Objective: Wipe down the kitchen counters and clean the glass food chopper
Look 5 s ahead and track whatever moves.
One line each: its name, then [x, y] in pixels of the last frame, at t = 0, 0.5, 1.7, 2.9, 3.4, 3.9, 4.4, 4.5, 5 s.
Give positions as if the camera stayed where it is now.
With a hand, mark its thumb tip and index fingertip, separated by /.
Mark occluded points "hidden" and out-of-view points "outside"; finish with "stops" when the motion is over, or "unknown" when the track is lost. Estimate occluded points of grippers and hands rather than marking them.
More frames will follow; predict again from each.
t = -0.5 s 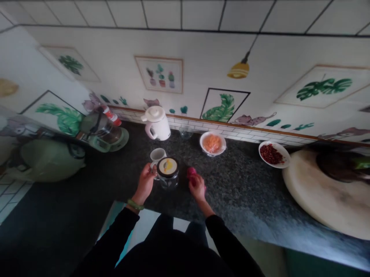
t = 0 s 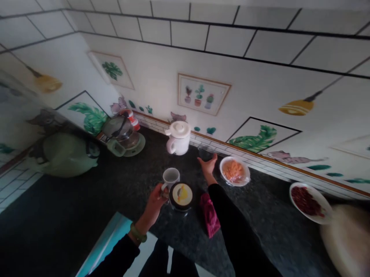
small white mug: [171, 178] [154, 187] hidden hidden hidden hidden hidden hidden hidden
glass jar with black and yellow lid: [181, 198] [168, 207] hidden hidden hidden hidden hidden hidden hidden
clear glass cup: [206, 152] [191, 171] hidden hidden hidden hidden hidden hidden hidden
left hand: [170, 196]/[165, 195] [156, 206]/[151, 206] unknown
right hand: [199, 156]/[214, 153] [186, 174]/[197, 163] unknown

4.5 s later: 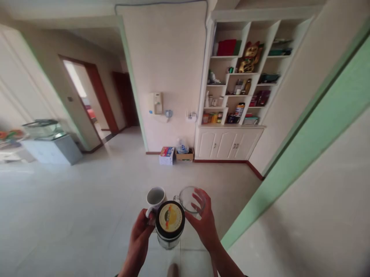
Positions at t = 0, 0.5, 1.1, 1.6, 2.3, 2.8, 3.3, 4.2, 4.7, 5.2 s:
small white mug: [156, 199] [204, 131] [206, 117] [214, 113] stops
glass jar with black and yellow lid: [170, 222] [209, 140] [210, 121] [218, 116] stops
clear glass cup: [191, 201] [221, 139] [219, 121] [226, 118] [224, 119] stops
left hand: [156, 219]/[151, 220] [202, 141]/[199, 142] [206, 123]/[204, 124] [214, 118]/[213, 119] [216, 118]/[214, 120] [214, 119]/[214, 121] [216, 121]/[214, 121] [214, 119]/[214, 121] stops
right hand: [186, 210]/[199, 191] [217, 142]/[227, 140] [216, 123]/[223, 122] [224, 120]/[229, 119] [222, 121]/[226, 121] [220, 121]/[225, 121] unknown

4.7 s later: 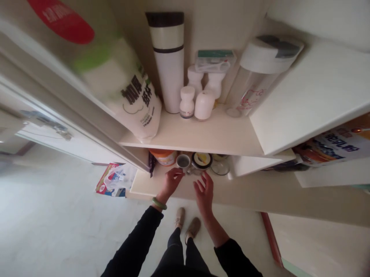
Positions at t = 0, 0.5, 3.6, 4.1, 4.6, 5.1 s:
right hand: [196, 181]/[204, 172] [206, 180]/[206, 172] unknown

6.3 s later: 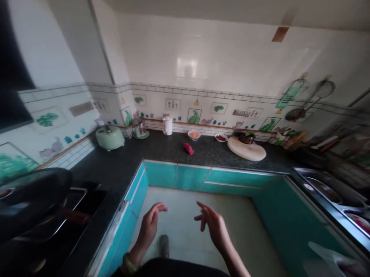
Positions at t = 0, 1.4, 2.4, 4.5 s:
pink cleaning cloth: [188, 148] [209, 149] [206, 148] [228, 154]
left hand: [159, 208]/[165, 205] [181, 160]/[182, 152] stops
right hand: [205, 207]/[197, 202] [208, 150]/[207, 150] [210, 143]/[208, 145] [227, 155]/[228, 154]

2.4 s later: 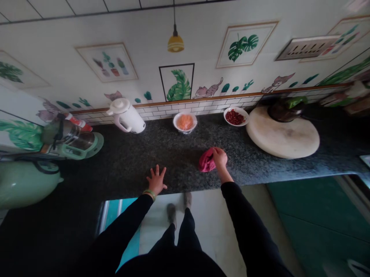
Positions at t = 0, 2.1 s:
pink cleaning cloth: [207, 160] [248, 160]
right hand: [213, 149]/[211, 150] [246, 163]/[247, 158]

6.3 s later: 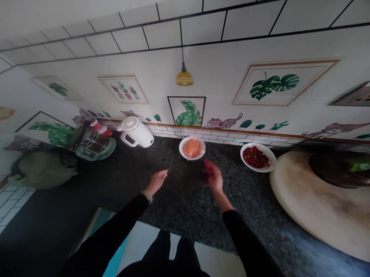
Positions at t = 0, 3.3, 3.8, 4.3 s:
pink cleaning cloth: hidden [162, 144] [158, 143] [158, 176]
white bowl of shredded carrot: [192, 148] [133, 177] [135, 173] [155, 153]
left hand: [170, 175]/[169, 171] [129, 189]/[129, 186] [130, 185]/[130, 182] [152, 163]/[151, 160]

